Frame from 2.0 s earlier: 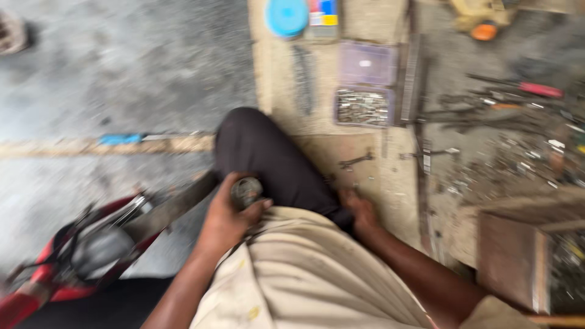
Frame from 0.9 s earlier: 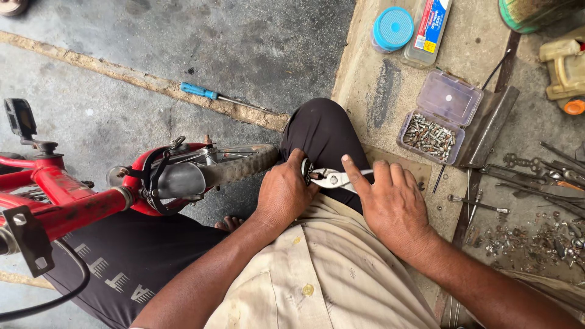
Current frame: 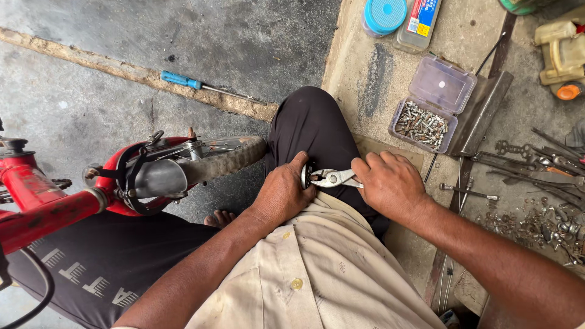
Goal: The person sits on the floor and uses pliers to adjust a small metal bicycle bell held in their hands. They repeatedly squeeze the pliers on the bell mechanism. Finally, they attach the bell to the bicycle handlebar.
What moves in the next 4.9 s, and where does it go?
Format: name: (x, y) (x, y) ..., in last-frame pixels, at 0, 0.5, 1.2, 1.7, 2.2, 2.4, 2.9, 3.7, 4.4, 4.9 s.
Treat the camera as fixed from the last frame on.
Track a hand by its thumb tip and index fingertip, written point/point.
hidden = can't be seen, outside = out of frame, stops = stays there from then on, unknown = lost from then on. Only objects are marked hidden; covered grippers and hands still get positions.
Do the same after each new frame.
small metal bicycle bell: (306, 176) (306, 171) (307, 162) (276, 144) (289, 142) (293, 137) (291, 139) (300, 147) (303, 150) (304, 150)
steel slip-joint pliers: (346, 178) (346, 176) (354, 161) (377, 169) hidden hidden hidden hidden hidden hidden
left hand: (311, 190)/(307, 160) (322, 193)/(307, 149) (316, 182)/(312, 142) (299, 151)/(269, 126) (308, 149)/(277, 130) (304, 149)/(278, 121) (301, 151)/(269, 113) (313, 159)/(286, 120) (319, 163)/(285, 115) (319, 163)/(286, 116)
right hand: (361, 183)/(364, 172) (350, 185)/(363, 172) (362, 166)/(367, 147) (377, 177)/(385, 181) (320, 145)/(311, 128) (317, 140)/(304, 121) (314, 144)/(299, 122) (322, 152)/(309, 132) (327, 151)/(312, 136) (328, 151)/(314, 136)

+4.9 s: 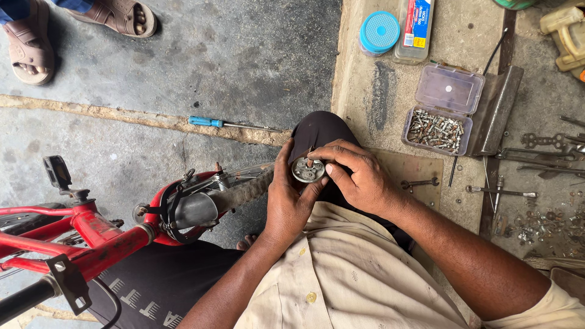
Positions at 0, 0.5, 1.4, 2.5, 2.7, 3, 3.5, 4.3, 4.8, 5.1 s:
small metal bicycle bell: (308, 169) (309, 168) (314, 162) (310, 155) (313, 156) (313, 156) (313, 158) (321, 195) (323, 197) (323, 183)
left hand: (324, 179)/(289, 140) (330, 183)/(292, 142) (311, 175)/(306, 153) (292, 160)/(302, 149) (297, 162)/(302, 149) (296, 163)/(300, 152) (302, 168)/(300, 162) (324, 214)/(334, 190) (331, 220)/(337, 194) (335, 211)/(326, 179)
right hand: (330, 167)/(314, 155) (330, 166)/(313, 150) (328, 165)/(318, 147) (332, 160)/(325, 144) (322, 167)/(326, 140) (316, 166)/(326, 150) (313, 170)/(328, 153) (321, 208)/(326, 181) (325, 209)/(332, 182) (330, 198)/(333, 162)

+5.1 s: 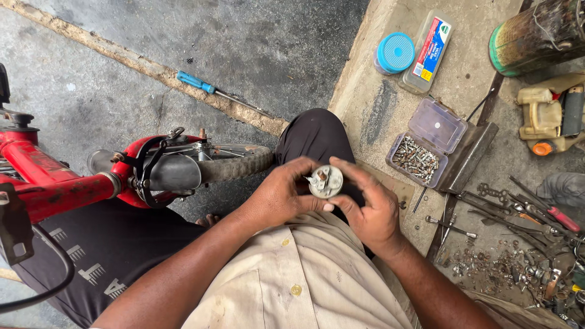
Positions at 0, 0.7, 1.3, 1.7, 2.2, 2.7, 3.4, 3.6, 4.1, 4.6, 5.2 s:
small metal bicycle bell: (325, 181) (323, 172) (328, 170) (326, 171) (321, 176) (306, 174) (308, 198) (304, 200) (300, 200) (299, 206) (306, 195)
steel slip-joint pliers: hidden hidden hidden hidden hidden (367, 204) (377, 193) (366, 194) (338, 198) (329, 215) (333, 202)
left hand: (330, 212)/(326, 178) (308, 169)/(314, 169) (320, 184)/(320, 168) (317, 182)/(319, 167) (319, 190)/(326, 158) (294, 165)/(309, 153) (304, 171)/(324, 185) (305, 171)/(314, 192) (303, 169)/(305, 195) (294, 187)/(305, 204) (318, 211)/(318, 187)
right hand: (331, 197)/(343, 163) (339, 181)/(340, 149) (336, 181)/(337, 162) (335, 185)/(339, 166) (330, 188)/(334, 163) (382, 235)/(396, 228) (366, 199)/(371, 205) (376, 200)/(370, 167) (356, 193)/(345, 160) (347, 217)/(346, 214) (344, 210)/(350, 203)

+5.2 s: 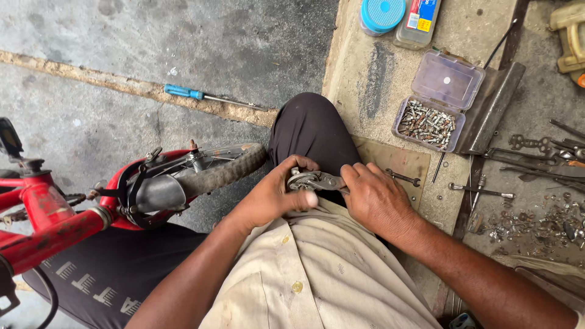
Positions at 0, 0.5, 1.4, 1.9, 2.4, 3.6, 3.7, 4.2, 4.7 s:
small metal bicycle bell: (302, 182) (293, 170) (290, 160) (278, 156) (271, 174) (250, 215) (244, 226) (216, 243) (153, 283)
steel slip-joint pliers: (335, 184) (324, 178) (339, 173) (371, 175) hidden hidden hidden hidden hidden
left hand: (315, 197)/(314, 172) (304, 181)/(285, 143) (309, 171)/(285, 151) (257, 144)/(304, 160) (264, 158)/(283, 169) (224, 199)/(255, 193) (221, 205)/(261, 202) (192, 218)/(243, 224) outside
right hand: (348, 190)/(353, 182) (335, 192)/(341, 178) (342, 192)/(352, 193) (370, 184)/(375, 165) (281, 172)/(283, 165) (250, 199)/(245, 195) (246, 214)/(239, 216) (232, 231)/(223, 233) (275, 149)/(267, 155)

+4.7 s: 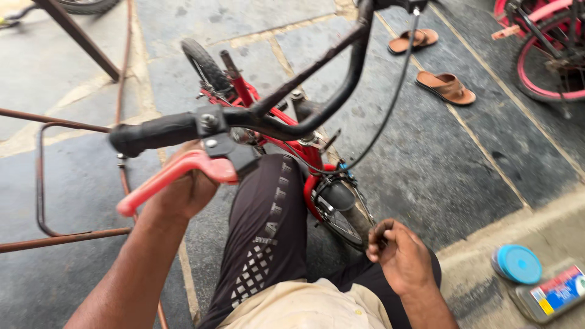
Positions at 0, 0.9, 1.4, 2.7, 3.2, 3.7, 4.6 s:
small metal bicycle bell: (323, 203) (316, 100) (394, 93) (427, 90) (428, 92) (418, 92) (402, 60)
small red bicycle: (288, 142) (302, 159) (312, 158) (316, 158) (317, 158) (313, 161) (313, 166)
left hand: (187, 146)/(231, 138) (319, 92)/(343, 65) (395, 72)/(427, 63) (407, 126)/(453, 58) (407, 128)/(456, 56) (421, 116)/(440, 56) outside/(399, 62)
right hand: (389, 232)/(380, 230) (325, 155)/(336, 125) (363, 153)/(371, 128) (437, 131)/(449, 113) (450, 115)/(457, 94) (463, 123)/(447, 91) (408, 140)/(401, 132)

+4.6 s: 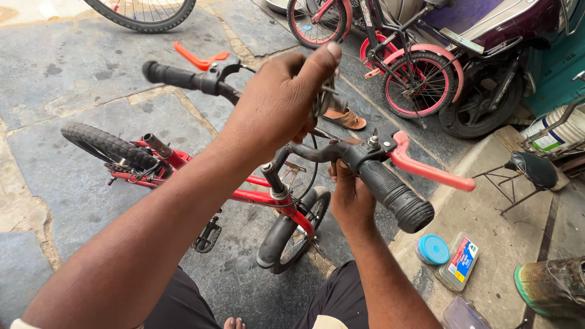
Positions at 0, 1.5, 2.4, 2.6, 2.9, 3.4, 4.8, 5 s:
small metal bicycle bell: (324, 93) (312, 133) (302, 139) (297, 139) (296, 138) (299, 133) (290, 159) (294, 158)
small red bicycle: (261, 196) (268, 195) (265, 195) (262, 194) (262, 196) (265, 192) (258, 210) (257, 210)
left hand: (333, 48)/(321, 94) (322, 90)/(308, 124) (318, 95)/(318, 120) (314, 95)/(317, 119) (312, 96)/(320, 119) (306, 91)/(314, 127) (310, 155)/(289, 151) (314, 163)/(299, 162)
right hand: (339, 156)/(331, 151) (304, 152)/(306, 154) (316, 159)/(310, 142) (317, 165)/(318, 138) (303, 166)/(303, 148) (312, 153)/(322, 144) (306, 181)/(298, 178) (309, 186)/(303, 161)

